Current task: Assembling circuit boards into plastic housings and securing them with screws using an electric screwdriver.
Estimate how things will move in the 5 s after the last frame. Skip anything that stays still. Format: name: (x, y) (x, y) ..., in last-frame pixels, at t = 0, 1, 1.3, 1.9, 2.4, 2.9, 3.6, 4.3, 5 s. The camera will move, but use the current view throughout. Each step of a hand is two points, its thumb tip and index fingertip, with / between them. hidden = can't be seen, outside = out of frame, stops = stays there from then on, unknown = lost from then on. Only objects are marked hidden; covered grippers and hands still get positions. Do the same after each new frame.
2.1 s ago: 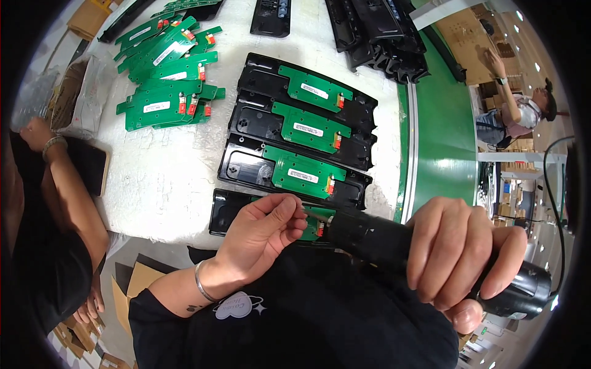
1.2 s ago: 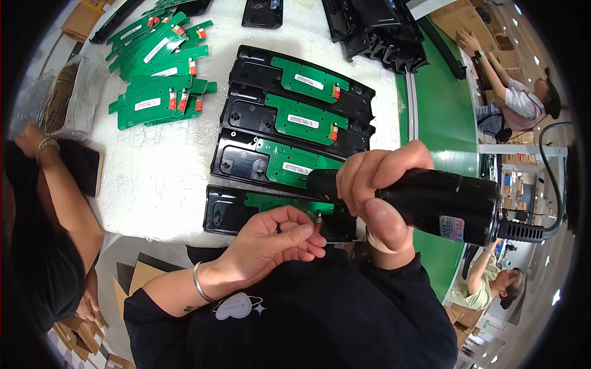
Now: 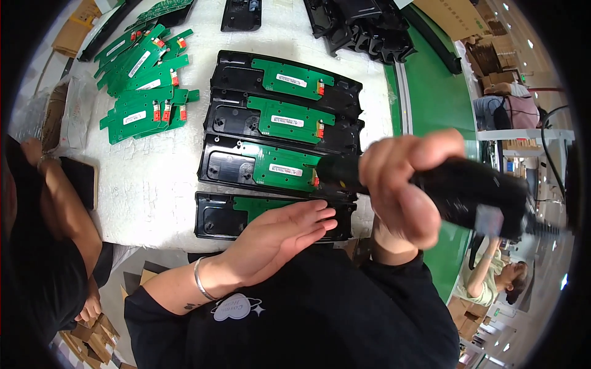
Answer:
black electric screwdriver: (429, 189) (414, 166) (411, 165) (449, 227) (447, 237) (433, 177) (408, 130) (444, 244) (421, 190)
handful of small black screws: hidden hidden (282, 213) (277, 202) (282, 199) (277, 205) (272, 213) (277, 224) (282, 233)
left hand: (310, 209)/(330, 204) (297, 200)/(319, 199) (304, 207)/(321, 207) (304, 198)/(313, 199) (302, 189)/(315, 190) (307, 194)/(331, 201) (302, 213)/(310, 210) (298, 196)/(313, 200) (305, 231)/(317, 232)
right hand: (413, 192)/(432, 153) (373, 174)/(389, 140) (359, 168)/(380, 144) (461, 288)/(500, 248) (463, 297)/(499, 262) (423, 186)/(439, 143) (368, 129)/(378, 106) (454, 314)/(495, 280) (381, 200)/(403, 169)

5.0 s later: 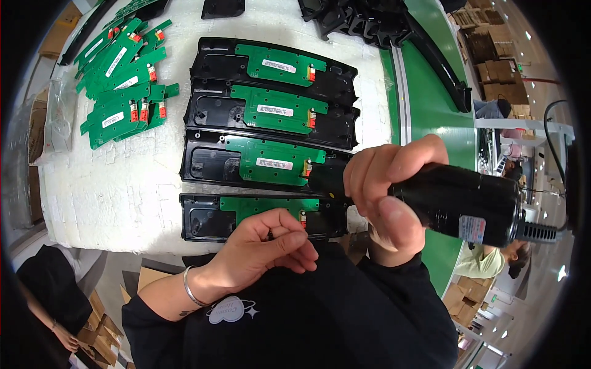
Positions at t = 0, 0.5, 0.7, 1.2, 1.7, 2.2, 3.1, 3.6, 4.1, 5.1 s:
black electric screwdriver: (423, 194) (455, 243) (450, 261) (444, 167) (437, 151) (492, 150) (425, 139) (422, 145) (413, 127) (466, 172)
handful of small black screws: (271, 235) (273, 215) (275, 212) (300, 211) hidden hidden hidden hidden hidden hidden
left hand: (295, 232)/(308, 231) (293, 209)/(305, 200) (294, 205)/(309, 200) (298, 207)/(318, 197) (294, 206)/(309, 214) (291, 211)/(302, 211) (285, 220)/(298, 218) (282, 214)/(296, 213) (283, 216)/(298, 215) (283, 201)/(299, 194)
right hand: (377, 204)/(402, 170) (451, 288)/(492, 249) (462, 328)/(503, 295) (428, 163)/(436, 127) (407, 146)/(414, 124) (517, 184)/(468, 73) (411, 138)/(400, 101) (402, 157)/(385, 107) (403, 134)/(383, 99) (530, 213)/(516, 151)

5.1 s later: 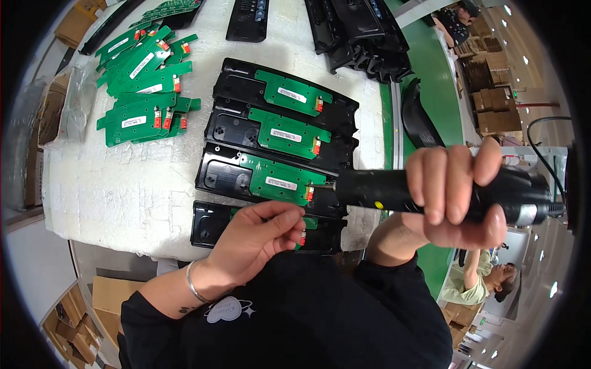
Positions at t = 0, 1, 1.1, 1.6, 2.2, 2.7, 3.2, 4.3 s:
black electric screwdriver: (441, 192) (424, 199) (423, 202) (443, 223) (440, 247) (415, 161) (401, 142) (434, 262)
left hand: (289, 216)/(303, 211) (94, 165)/(102, 151) (127, 165)/(137, 154) (279, 213)/(289, 202) (297, 206)/(312, 203) (297, 232)/(312, 223) (278, 222)/(292, 241) (305, 242)/(306, 249)
right hand: (494, 220)/(483, 175) (499, 219)/(469, 167) (505, 225)/(460, 165) (510, 250)/(479, 192) (465, 302)/(490, 260) (405, 155)/(399, 120) (370, 138)/(371, 123) (442, 304)/(457, 278)

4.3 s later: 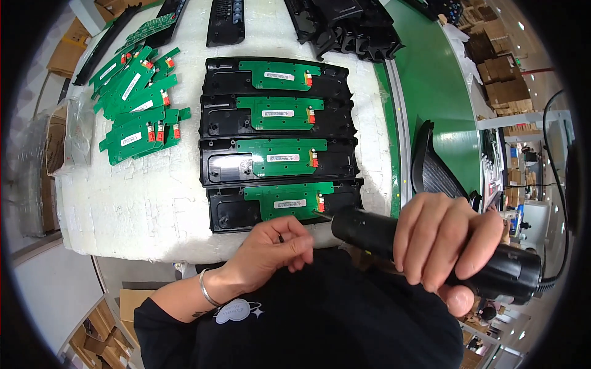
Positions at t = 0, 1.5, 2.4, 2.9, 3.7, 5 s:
black electric screwdriver: (434, 251) (367, 252) (355, 255) (380, 249) (362, 230) (373, 293)
handful of small black screws: (281, 239) (267, 255) (256, 245) (258, 240) (272, 254) hidden
left hand: (305, 237)/(308, 244) (290, 254)/(293, 258) (277, 239)/(286, 219) (280, 230)/(290, 229) (288, 245)/(305, 234) (262, 229)/(272, 229)
right hand: (446, 301)/(463, 268) (342, 278)/(361, 241) (329, 281)/(340, 244) (371, 280)/(388, 237) (362, 258)/(360, 198) (389, 367)/(422, 342)

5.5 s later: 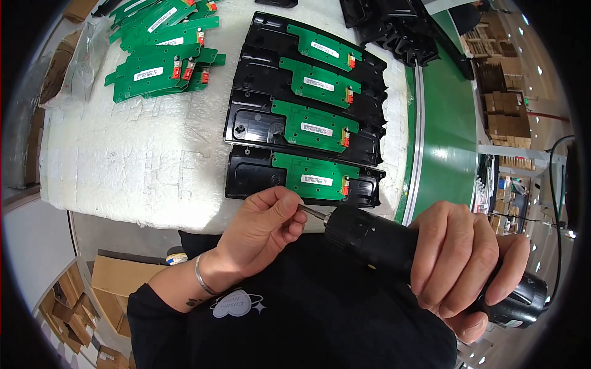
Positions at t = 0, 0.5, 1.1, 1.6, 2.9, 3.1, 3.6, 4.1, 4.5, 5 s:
black electric screwdriver: (434, 264) (432, 267) (433, 271) (430, 276) (433, 263) (432, 264) (418, 201) (399, 160) (431, 221) (424, 245)
handful of small black screws: hidden hidden hidden hidden (272, 204) (272, 206) (267, 211) (262, 216) (265, 221) (269, 226)
left hand: (285, 193)/(295, 202) (288, 190)/(298, 201) (298, 197)/(305, 205) (292, 193)/(304, 199) (292, 196)/(296, 200) (291, 202)/(295, 208) (293, 201)/(320, 201) (291, 213)/(298, 216) (275, 196)/(285, 193) (292, 201)/(317, 210)
right hand: (455, 342)/(492, 296) (453, 346)/(492, 303) (456, 347)/(489, 306) (451, 353)/(484, 316) (465, 332)/(493, 292) (462, 337)/(491, 295) (421, 243)/(443, 165) (356, 175)/(366, 118) (456, 301)/(493, 229) (437, 312)/(468, 260)

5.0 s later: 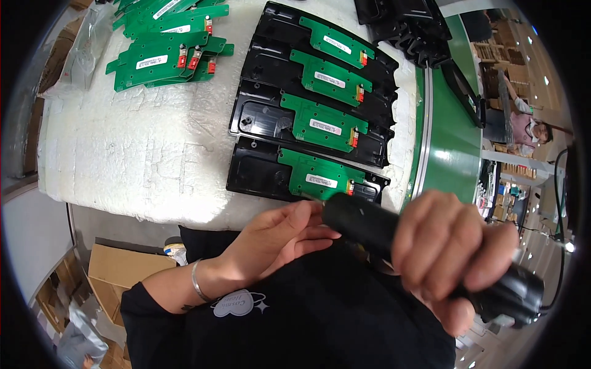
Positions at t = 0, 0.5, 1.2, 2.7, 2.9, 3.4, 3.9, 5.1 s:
black electric screwdriver: (432, 255) (419, 236) (440, 273) (453, 255) (451, 256) (455, 188) (461, 191) (443, 231)
left hand: (297, 200)/(321, 210) (297, 226)/(311, 226) (299, 204)/(314, 206) (309, 200)/(323, 198) (311, 198)/(327, 200) (319, 208)/(336, 222) (324, 206)/(335, 211) (349, 178)/(355, 193)
right hand: (440, 321)/(473, 271) (393, 266)/(419, 224) (450, 343)/(485, 310) (474, 326)/(504, 286) (468, 325)/(498, 287) (462, 202)/(465, 163) (437, 195)/(443, 169) (500, 271)/(492, 250)

